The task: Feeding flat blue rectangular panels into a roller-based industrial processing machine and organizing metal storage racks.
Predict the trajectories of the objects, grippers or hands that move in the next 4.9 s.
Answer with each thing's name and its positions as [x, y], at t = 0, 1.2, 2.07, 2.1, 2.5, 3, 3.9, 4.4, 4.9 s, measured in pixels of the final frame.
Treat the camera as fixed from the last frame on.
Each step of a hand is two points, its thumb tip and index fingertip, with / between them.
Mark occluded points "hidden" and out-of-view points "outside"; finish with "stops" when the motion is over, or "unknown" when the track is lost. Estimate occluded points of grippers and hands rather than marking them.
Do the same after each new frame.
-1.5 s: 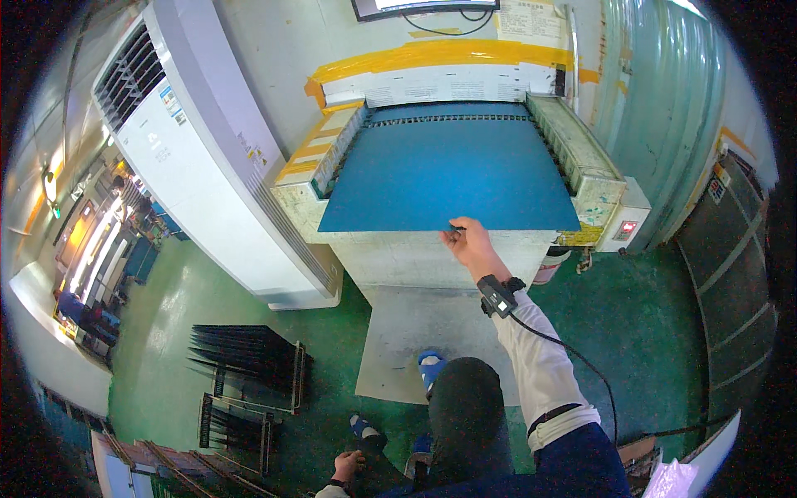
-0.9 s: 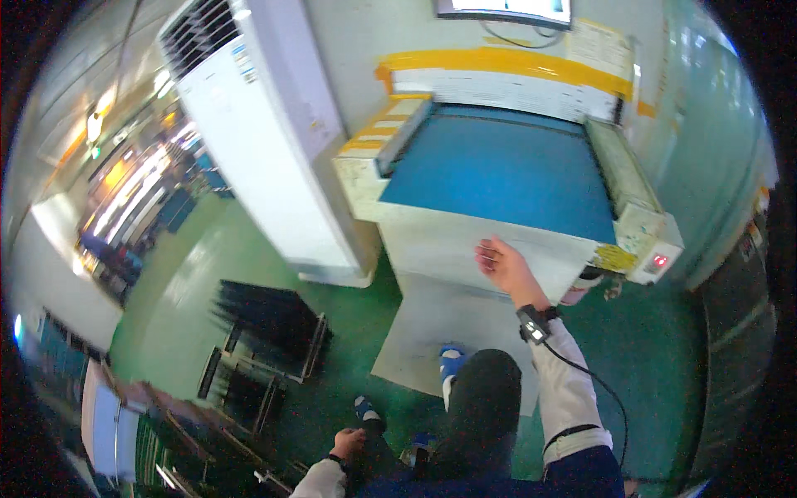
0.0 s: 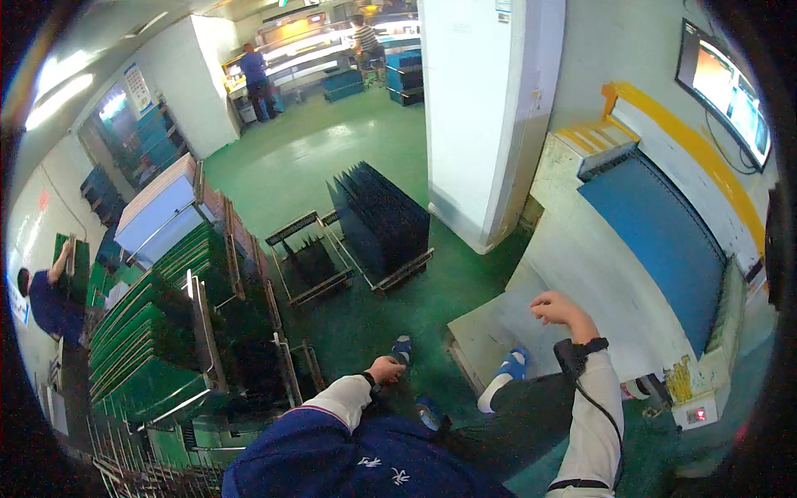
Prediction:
slotted metal panel rack: [380, 243] [380, 243] [380, 243] [380, 243] [380, 243] [380, 243] [380, 244] [398, 261] [414, 272]
left hand: [405, 367]/[399, 370] [405, 367]/[402, 372] [385, 361]/[387, 367] [384, 361]/[387, 367] [379, 363]/[381, 369] [382, 316]/[382, 322] [379, 349]/[377, 347] stops
right hand: [534, 311]/[533, 311] [560, 314]/[547, 316] [509, 314]/[497, 320] [505, 314]/[496, 320] [450, 308]/[448, 317] [431, 290]/[429, 297] [415, 287]/[410, 289] [449, 301]/[447, 303] [455, 311]/[451, 314]

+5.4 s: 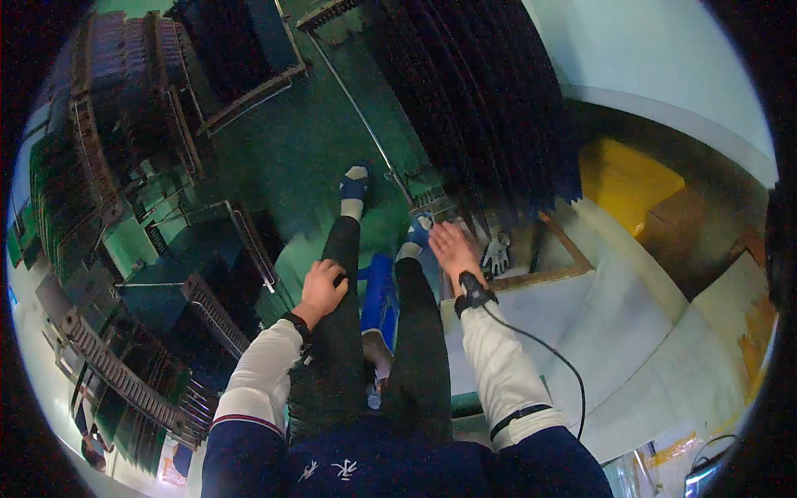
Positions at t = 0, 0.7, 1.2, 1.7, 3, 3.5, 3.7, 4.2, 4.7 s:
flat blue panel: hidden [359, 71] [363, 64] [371, 66] [589, 465] [547, 475] [546, 488] [549, 436] outside
flat blue panel: hidden [349, 78] [350, 70] [358, 73] [566, 469] [533, 476] [528, 491] [487, 443] [489, 450]
left hand: [344, 282]/[341, 275] [339, 282]/[337, 273] [336, 278]/[331, 267] [320, 274]/[317, 265] outside [531, 481]/[550, 481] [525, 481]/[538, 479] [464, 443]/[470, 439] [455, 458]/[465, 453]
right hand: [457, 229]/[445, 225] [406, 126]/[420, 94] [399, 125]/[411, 113] [409, 133]/[419, 134] [538, 492]/[542, 490] [508, 474]/[518, 471] [516, 496]/[536, 493] [537, 452]/[545, 451] outside

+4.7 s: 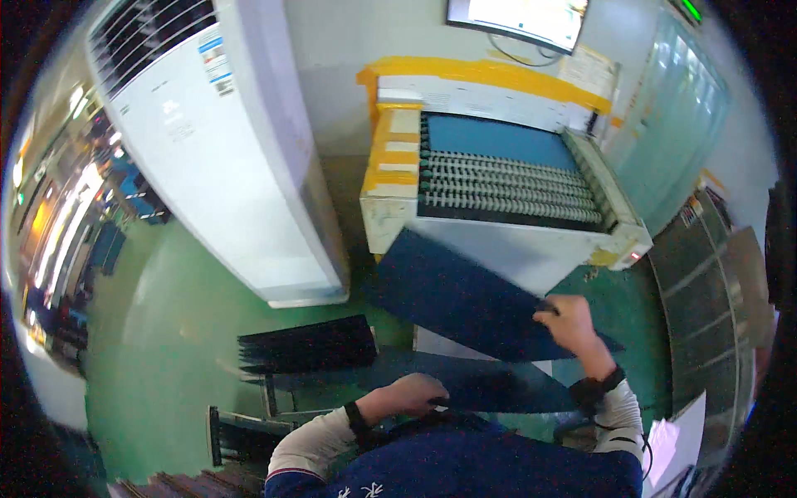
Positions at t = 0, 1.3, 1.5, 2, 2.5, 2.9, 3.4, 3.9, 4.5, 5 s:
flat blue panel: [473, 299] [525, 237] [521, 229] [524, 217] [526, 212] [524, 209] [523, 205] [509, 196] [509, 183] [509, 183]
flat blue panel: [455, 381] [464, 380] [463, 375] [466, 371] [467, 366] [468, 365] [473, 363] [476, 325] [473, 346] [477, 352]
left hand: [434, 406]/[444, 399] [420, 402]/[439, 393] [419, 397]/[440, 387] [426, 388]/[445, 379] [428, 380]/[445, 371] [429, 378]/[444, 367] [432, 369]/[441, 360] [447, 359]/[443, 353] [449, 347]/[446, 339] [450, 353]/[450, 343]
right hand: [539, 316]/[549, 309] [562, 291]/[559, 292] [548, 288]/[545, 289] [549, 271]/[542, 271] [545, 265]/[540, 266] [542, 262]/[537, 265] [543, 258]/[537, 261] [545, 246]/[536, 253] [507, 346]/[495, 336] [501, 352]/[501, 346]

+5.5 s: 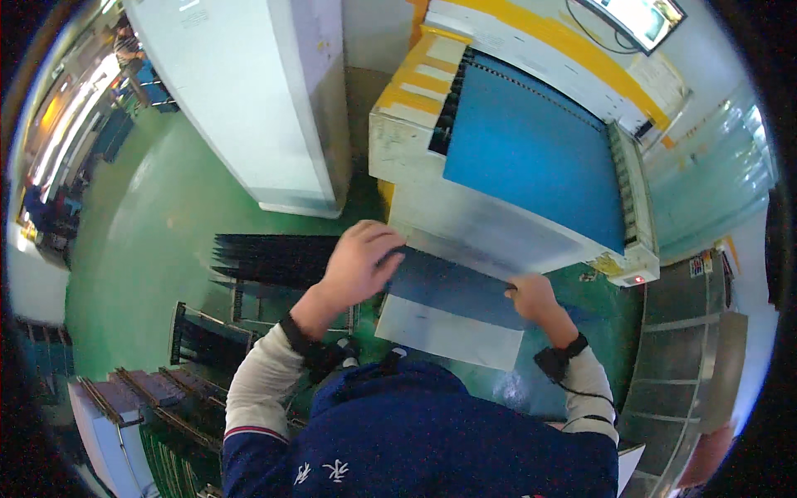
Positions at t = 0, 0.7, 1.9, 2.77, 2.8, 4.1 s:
flat blue panel: [463, 289] [485, 246] stops
left hand: [399, 258]/[401, 241] [342, 318]/[339, 312] [347, 331]/[342, 328] [346, 341]/[342, 341] [345, 341]/[341, 341] [270, 290]/[269, 275]
right hand: [508, 293]/[510, 289] [526, 242]/[529, 230] [532, 207]/[533, 202] [521, 172]/[524, 156] [524, 171]/[527, 157] [298, 295]/[294, 277]

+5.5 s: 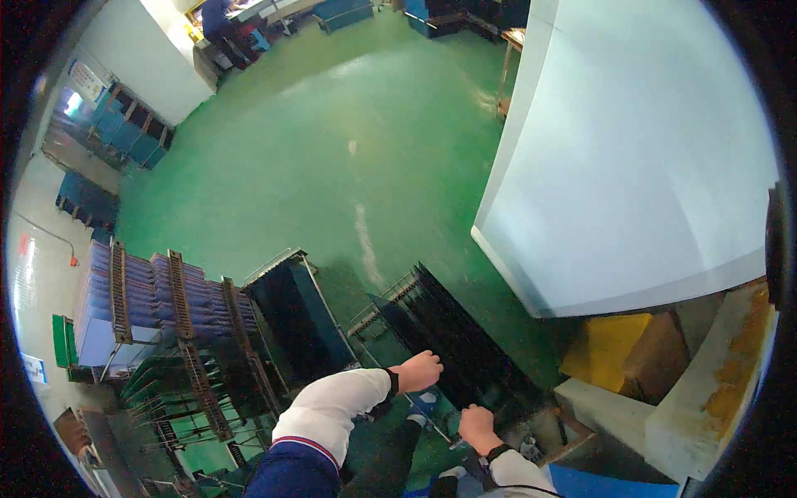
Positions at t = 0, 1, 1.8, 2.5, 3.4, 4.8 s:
stack of blue panels: [442, 367] outside outside hidden outside outside
left hand: [426, 380]/[424, 380] outside outside unknown
right hand: [464, 421]/[466, 418] outside unknown

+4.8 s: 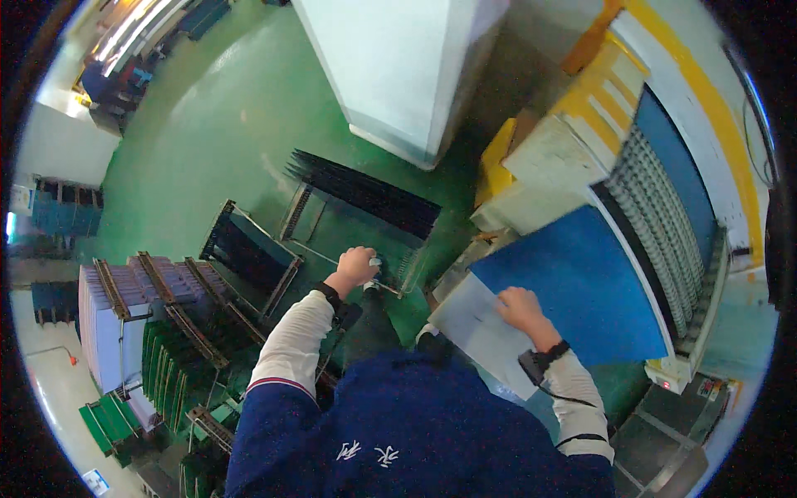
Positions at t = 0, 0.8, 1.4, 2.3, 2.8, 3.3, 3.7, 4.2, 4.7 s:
stack of blue panels: [361, 199] [361, 199] [354, 200] [344, 197] [435, 287] [559, 355] [591, 356] [587, 321] [578, 285]
left hand: [376, 269]/[373, 258] [339, 204]/[347, 186] [347, 199]/[347, 200] [317, 191]/[316, 190] [377, 267]/[384, 262] [531, 350]/[535, 341] [586, 348]/[590, 341] [571, 291]/[588, 282] [381, 274]/[381, 269]
right hand: [497, 311]/[501, 301] [375, 227]/[376, 204] [383, 225]/[385, 222] [374, 221]/[380, 221] [473, 327]/[481, 327] [577, 399]/[582, 400] [610, 391]/[615, 389] [627, 360]/[634, 356] [460, 289]/[462, 287]

